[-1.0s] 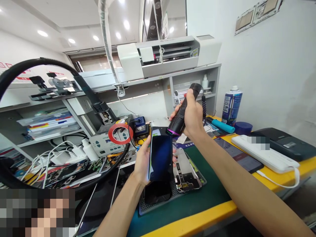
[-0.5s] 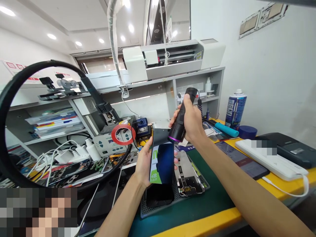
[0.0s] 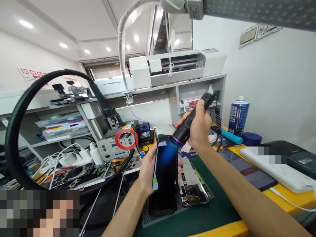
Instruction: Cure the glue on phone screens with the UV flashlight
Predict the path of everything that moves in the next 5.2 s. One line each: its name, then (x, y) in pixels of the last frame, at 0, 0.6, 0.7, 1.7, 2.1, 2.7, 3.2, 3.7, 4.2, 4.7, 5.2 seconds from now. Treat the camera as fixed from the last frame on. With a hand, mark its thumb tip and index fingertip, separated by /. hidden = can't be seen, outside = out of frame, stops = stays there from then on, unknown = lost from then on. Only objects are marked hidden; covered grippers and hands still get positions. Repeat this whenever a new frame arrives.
black UV flashlight: (193, 119) (196, 120) (194, 120) (185, 122) (193, 135) (195, 139) (182, 151) (172, 167) (175, 163) (185, 137) (195, 122)
black phone screen with copper back: (165, 163) (167, 165) (167, 165) (167, 167) (163, 162) (162, 160) (157, 156) (155, 154) (152, 154) (159, 158) (161, 161)
left hand: (158, 143)/(178, 152) (160, 144)/(181, 158) (160, 144)/(181, 157) (161, 146)/(180, 153) (155, 144)/(174, 152) (153, 143)/(173, 154) (145, 142)/(159, 141) (145, 142)/(161, 141) (141, 141)/(159, 141) (149, 142)/(167, 145) (153, 143)/(171, 149)
right hand: (202, 99)/(193, 111) (208, 105)/(195, 113) (206, 106)/(194, 113) (194, 107)/(183, 114) (194, 135)/(181, 127) (203, 144)/(184, 129) (186, 160)/(172, 140) (177, 185)/(162, 153) (178, 171)/(166, 152) (185, 139)/(176, 131) (201, 118)/(192, 115)

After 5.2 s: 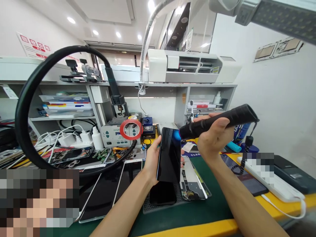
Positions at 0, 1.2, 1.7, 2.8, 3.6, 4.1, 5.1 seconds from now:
black UV flashlight: (216, 122) (228, 119) (226, 119) (216, 119) (208, 122) (199, 126) (187, 137)
black phone screen with copper back: (169, 155) (170, 156) (171, 156) (171, 157) (168, 155) (166, 153) (164, 145)
left hand: (162, 137)/(181, 145) (164, 137)/(183, 146) (164, 138)/(183, 146) (165, 138)/(183, 148) (161, 138)/(178, 144) (161, 138)/(174, 140) (159, 138)/(167, 141)
right hand: (225, 120)/(211, 116) (244, 116)/(222, 114) (245, 114)/(221, 114) (228, 114)/(207, 114) (218, 114)/(200, 116) (207, 119)/(192, 120) (190, 131)/(176, 133)

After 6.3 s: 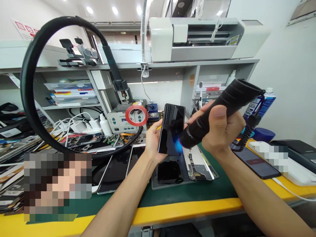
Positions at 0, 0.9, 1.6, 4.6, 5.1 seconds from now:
black UV flashlight: (217, 114) (239, 97) (235, 96) hidden hidden
black phone screen with copper back: (172, 130) (173, 132) (175, 133) (197, 163) (197, 163)
left hand: (164, 120)/(176, 120) (166, 121)/(182, 121) (170, 121)/(187, 124) unknown
right hand: (217, 108)/(200, 113) (256, 84)/(228, 94) (260, 77)/(234, 89) unknown

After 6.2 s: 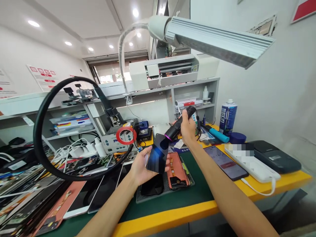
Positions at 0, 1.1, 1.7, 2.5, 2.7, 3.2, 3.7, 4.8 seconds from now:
black UV flashlight: (180, 122) hidden (147, 162) (142, 168) (141, 167) (142, 171) (141, 185) (134, 188)
black phone screen with copper back: (158, 153) (152, 158) (149, 156) (147, 162) (146, 159) (147, 153) (145, 151) (141, 150)
left hand: (153, 146)/(165, 150) (143, 143)/(159, 145) (139, 141)/(154, 141) (140, 142)/(152, 143) (141, 142)/(148, 145) (141, 142)/(146, 147) (140, 142)/(149, 146) (133, 139)/(148, 142)

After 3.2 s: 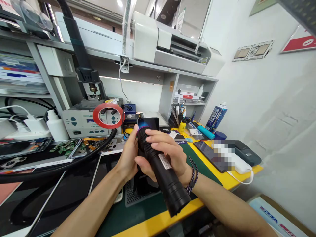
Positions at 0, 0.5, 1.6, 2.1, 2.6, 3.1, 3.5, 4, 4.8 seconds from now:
black UV flashlight: (160, 168) (154, 187) (139, 193) (138, 194) (134, 200) (132, 202) (133, 201) (136, 199) (143, 188)
black phone screen with copper back: (149, 142) (146, 140) (141, 137) (141, 137) (131, 130) (130, 130) (130, 130) (125, 129) (133, 134)
left hand: (140, 127)/(149, 135) (139, 126)/(154, 134) (130, 121)/(152, 128) (130, 121)/(154, 131) (116, 115)/(144, 120) (113, 114)/(141, 120) (115, 113)/(142, 121) (108, 113)/(138, 118) (120, 117)/(146, 127)
right hand: (141, 161)/(152, 148) (133, 168)/(136, 168) (125, 207)/(128, 214) (123, 213)/(127, 218) (118, 224)/(127, 228) (118, 228)/(125, 231) (118, 229)/(125, 231) (121, 226)/(129, 228) (127, 213)/(134, 219)

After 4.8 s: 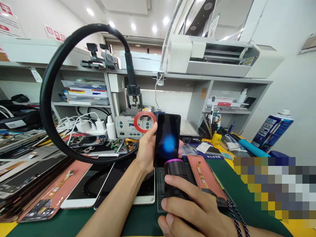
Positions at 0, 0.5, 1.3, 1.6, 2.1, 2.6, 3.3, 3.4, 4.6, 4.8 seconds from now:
black UV flashlight: (179, 196) (188, 185) (258, 183) (239, 144) (206, 133) (214, 128) (216, 129) (216, 128) (198, 142) (199, 142)
black phone screen with copper back: (167, 140) (173, 144) (178, 151) (176, 151) (174, 154) (180, 163) (183, 166) (183, 166) (180, 165) (179, 165)
left hand: (157, 124)/(180, 135) (166, 127)/(185, 135) (172, 133)/(188, 141) (171, 132)/(190, 146) (169, 135)/(184, 144) (180, 141)/(193, 159) (185, 143)/(200, 167) (185, 143)/(199, 167) (179, 142)/(194, 155) (179, 140)/(193, 155)
right hand: (164, 216)/(172, 225) (178, 199)/(182, 208) (231, 161)/(222, 155) (227, 127)/(216, 134) (197, 131)/(200, 128) (213, 116)/(211, 126) (218, 117)/(214, 126) (219, 118)/(214, 126) (189, 140)/(192, 138) (189, 141)/(191, 139)

